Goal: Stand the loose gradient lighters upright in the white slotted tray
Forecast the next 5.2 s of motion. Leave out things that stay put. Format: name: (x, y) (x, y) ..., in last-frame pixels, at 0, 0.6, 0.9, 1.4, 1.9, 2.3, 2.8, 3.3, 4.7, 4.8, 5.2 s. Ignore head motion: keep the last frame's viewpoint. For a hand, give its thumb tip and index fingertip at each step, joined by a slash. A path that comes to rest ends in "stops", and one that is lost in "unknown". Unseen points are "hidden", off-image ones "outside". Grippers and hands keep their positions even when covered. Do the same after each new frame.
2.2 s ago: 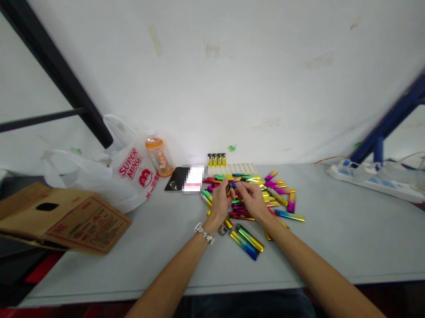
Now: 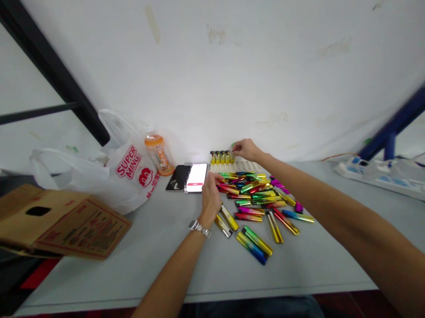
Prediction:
gold gradient lighter: (229, 218) (229, 218) (229, 218) (235, 208) (243, 193) (238, 194) (237, 195) (239, 194) (237, 156) stops
left hand: (209, 172)/(223, 180) (198, 173)/(219, 178) (190, 173)/(213, 177) (198, 170)/(213, 177) unknown
right hand: (234, 153)/(233, 153) (238, 164)/(232, 151) (229, 195)/(233, 194) (227, 198)/(234, 203) (237, 188)/(237, 187) (249, 184)/(247, 187) (247, 186)/(248, 193) (247, 185)/(247, 194) (239, 155)/(238, 153) stops

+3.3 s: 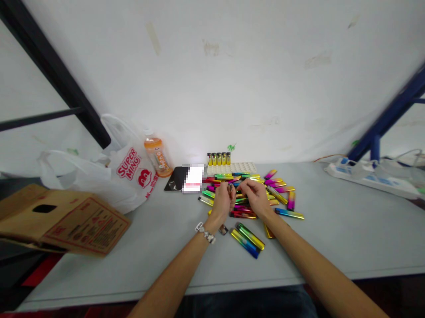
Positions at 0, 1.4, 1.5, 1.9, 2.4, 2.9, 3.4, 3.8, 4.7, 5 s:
gold gradient lighter: (230, 190) (232, 157) stops
gold gradient lighter: (205, 201) (205, 201) (205, 201) (205, 201) (205, 201) (205, 201) (223, 183) (232, 181) (227, 188) (225, 188)
left hand: (229, 181)/(232, 197) (209, 173)/(225, 183) (207, 173)/(223, 181) (188, 170)/(208, 177) (177, 169)/(199, 176) (175, 168)/(197, 176) (195, 167)/(209, 174) (232, 177)/(235, 180) (226, 177)/(233, 197) (222, 175)/(234, 196)
right hand: (240, 184)/(241, 193) (235, 157)/(233, 155) (234, 157)/(233, 155) (234, 156)/(234, 155) (233, 166)/(231, 157) (208, 205)/(214, 199) (222, 186)/(228, 191) (231, 188)/(232, 192) (241, 182)/(241, 195) (240, 183)/(240, 196)

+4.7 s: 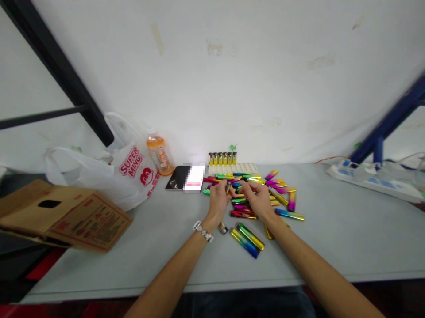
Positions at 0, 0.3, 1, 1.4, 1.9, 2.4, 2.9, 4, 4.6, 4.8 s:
gold gradient lighter: (228, 187) (226, 187) (229, 190) (229, 191) (243, 167) (239, 157) stops
gold and silver lighter: (221, 226) (221, 226) (221, 226) (221, 226) (221, 226) (221, 226) (221, 226) (221, 226) (232, 191) (237, 184)
left hand: (227, 177)/(234, 196) (222, 175)/(234, 196) (227, 180)/(232, 196) (215, 174)/(232, 195) (216, 177)/(230, 180) (211, 175)/(227, 184) (202, 172)/(220, 181) unknown
right hand: (241, 182)/(241, 195) (241, 183)/(241, 196) (241, 183)/(242, 197) (234, 188)/(235, 183) (244, 166)/(248, 161) (240, 154)/(240, 153) (242, 155)/(239, 154) (224, 202)/(230, 198) (229, 190)/(235, 198) (235, 185)/(239, 193)

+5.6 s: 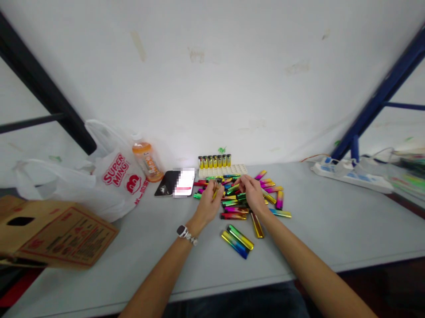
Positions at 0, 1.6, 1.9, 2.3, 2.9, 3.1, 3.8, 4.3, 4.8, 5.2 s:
gold and silver lighter: (216, 192) (218, 188) (216, 190) (218, 191) (230, 184) (238, 165) (233, 160) stops
gold and blue lighter: (234, 245) (234, 245) (234, 245) (234, 245) (234, 245) (234, 245) (234, 245) (234, 245) (242, 250) (230, 225)
green and gold lighter: (240, 237) (240, 237) (240, 237) (240, 237) (240, 237) (240, 237) (240, 237) (240, 237) (247, 242) (236, 216)
left hand: (224, 187)/(219, 194) (219, 183)/(225, 190) (215, 179)/(219, 199) (217, 181)/(222, 200) (216, 180)/(224, 186) (217, 182)/(223, 187) (217, 184)/(224, 193) (217, 185)/(223, 193) (244, 210)/(244, 196) (237, 196)/(241, 186)
right hand: (241, 176)/(236, 186) (236, 178)/(233, 190) (235, 179)/(233, 190) (232, 182)/(232, 191) (232, 181)/(234, 179) (240, 162)/(242, 159) (234, 157)/(232, 155) (232, 165)/(234, 153) (246, 192)/(243, 180) (246, 183)/(245, 182)

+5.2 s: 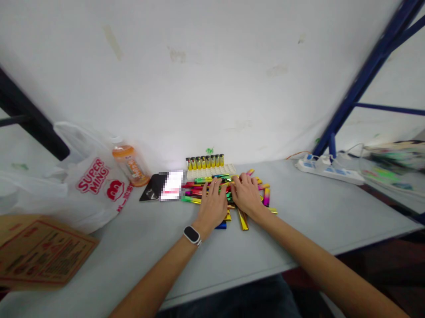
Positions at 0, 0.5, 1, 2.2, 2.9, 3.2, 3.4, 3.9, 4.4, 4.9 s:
gold gradient lighter: (243, 220) (243, 216) (233, 180) (229, 183) (227, 182) (226, 182) (231, 169) (225, 159) stops
left hand: (225, 196)/(229, 186) (229, 190)/(233, 188) (218, 187)/(221, 187) (219, 188)/(222, 193) (219, 187)/(221, 192) (219, 188)/(222, 193) stops
right hand: (233, 183)/(233, 182) (239, 209)/(242, 210) (235, 173)/(238, 178) (234, 179)/(237, 191) (231, 179)/(234, 188) (231, 177)/(231, 177) (230, 169)/(231, 168) (228, 158)/(226, 157) (227, 157)/(225, 155) (225, 165)/(226, 154)

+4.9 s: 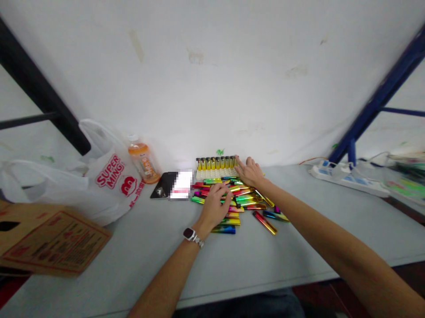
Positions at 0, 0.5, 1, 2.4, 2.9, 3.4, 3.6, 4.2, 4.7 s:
gold gradient lighter: (267, 199) (271, 202) (263, 190) (247, 187) (248, 187) (245, 186) (244, 186) (245, 161) (240, 162)
left hand: (231, 193)/(233, 198) (236, 194)/(238, 200) (236, 193)/(238, 199) (222, 185)/(225, 192) (222, 185)/(225, 193) (223, 187)/(226, 194) stops
right hand: (236, 167)/(236, 156) (264, 192)/(267, 190) (259, 189)/(264, 192) (246, 178)/(245, 191) (248, 174)/(244, 192) unknown

